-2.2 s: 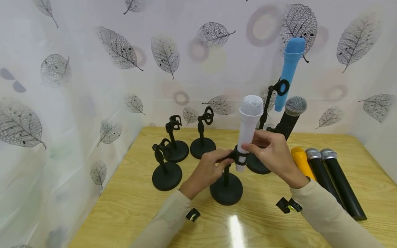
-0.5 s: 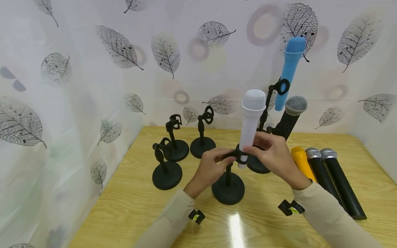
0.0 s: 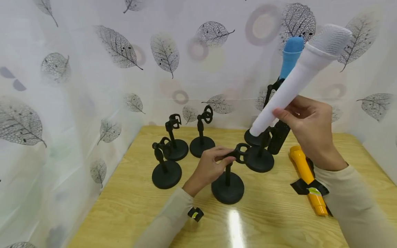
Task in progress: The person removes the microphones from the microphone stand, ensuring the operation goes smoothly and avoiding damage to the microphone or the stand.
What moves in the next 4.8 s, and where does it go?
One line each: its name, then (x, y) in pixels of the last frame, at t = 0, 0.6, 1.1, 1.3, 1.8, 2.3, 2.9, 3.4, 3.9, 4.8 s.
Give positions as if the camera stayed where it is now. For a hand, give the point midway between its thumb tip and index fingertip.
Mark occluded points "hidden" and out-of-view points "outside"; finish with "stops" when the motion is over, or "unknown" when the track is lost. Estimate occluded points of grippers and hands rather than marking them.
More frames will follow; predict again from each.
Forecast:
white microphone: (271, 114) (313, 94) (325, 110) (329, 116) (341, 132) (352, 147) (358, 166) (357, 172) (355, 178) (357, 179)
short black microphone stand: (228, 175) (228, 175) (228, 175) (227, 174) (218, 169) (208, 164) (201, 160) (200, 158) stops
left hand: (235, 156) (235, 159) (233, 165) (232, 164) (221, 159) (211, 153) (204, 148) (201, 147) (201, 147) (212, 165)

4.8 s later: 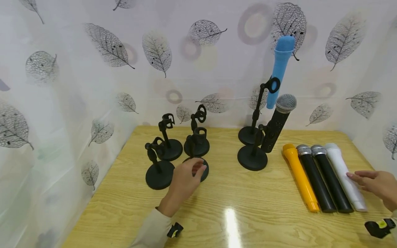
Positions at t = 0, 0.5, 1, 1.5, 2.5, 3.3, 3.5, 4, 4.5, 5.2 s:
speckled black microphone with silver head: (278, 122) (278, 122) (278, 122) (278, 122) (271, 129) (262, 139) (258, 141) (251, 145) stops
short black microphone stand: (256, 146) (256, 146) (256, 146) (258, 146) (250, 154) (241, 164) (238, 166) (232, 170) stops
left hand: (206, 165) (242, 160) (255, 139) (262, 132) (257, 143) (248, 155) (245, 156) (239, 160) stops

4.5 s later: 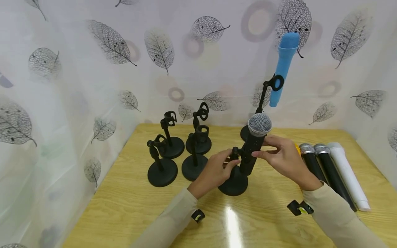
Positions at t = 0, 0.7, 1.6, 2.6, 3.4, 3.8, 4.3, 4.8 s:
speckled black microphone with silver head: (254, 143) (255, 142) (256, 139) (257, 135) (261, 130) (263, 127) (268, 124) (277, 118)
right hand: (252, 148) (253, 152) (256, 156) (256, 153) (256, 144) (258, 142) (262, 140) (267, 135)

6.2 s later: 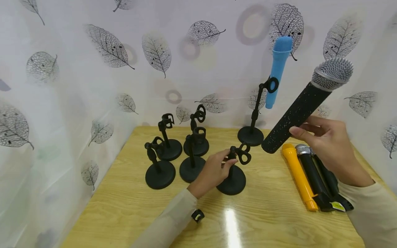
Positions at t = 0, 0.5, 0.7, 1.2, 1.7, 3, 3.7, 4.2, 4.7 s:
speckled black microphone with silver head: (305, 105) (286, 133) (282, 141) (278, 158) (280, 167) (286, 170) stops
short black microphone stand: (231, 167) (231, 156) (230, 151) (229, 143) (226, 137) (224, 130) stops
left hand: (238, 159) (236, 146) (235, 139) (232, 131) (230, 126) (225, 119) (242, 140) (254, 120) (258, 110)
right hand: (292, 126) (286, 142) (283, 148) (279, 163) (283, 174) (288, 175) (288, 171) (271, 166) (268, 156)

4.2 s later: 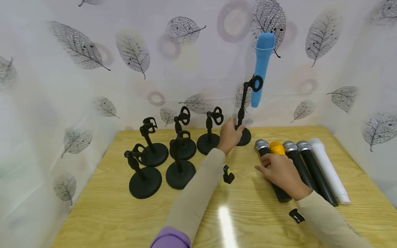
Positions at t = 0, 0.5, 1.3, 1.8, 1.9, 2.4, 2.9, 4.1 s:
blue microphone: (261, 68) (261, 68) (262, 74) (263, 83) (263, 84) (258, 93) (249, 100) (232, 110)
tall black microphone stand: (241, 112) (242, 112) (241, 119) (241, 127) (240, 129) (235, 139) (228, 146) (214, 155)
left hand: (240, 120) (244, 109) (246, 121) (246, 131) (245, 134) (241, 144) (234, 152) (222, 161)
right hand: (259, 166) (255, 157) (257, 152) (260, 149) (260, 147) (262, 139) (259, 129) (232, 113)

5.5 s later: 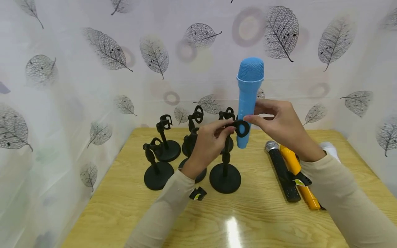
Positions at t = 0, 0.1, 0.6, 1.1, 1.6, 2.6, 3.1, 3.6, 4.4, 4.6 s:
blue microphone: (247, 101) (248, 101) (248, 96) (253, 88) (272, 70) (279, 103) (269, 130) (265, 150) (263, 163) (262, 163)
right hand: (245, 109) (246, 109) (245, 111) (248, 107) (260, 92) (273, 114) (267, 136) (264, 153) (264, 167) (263, 168)

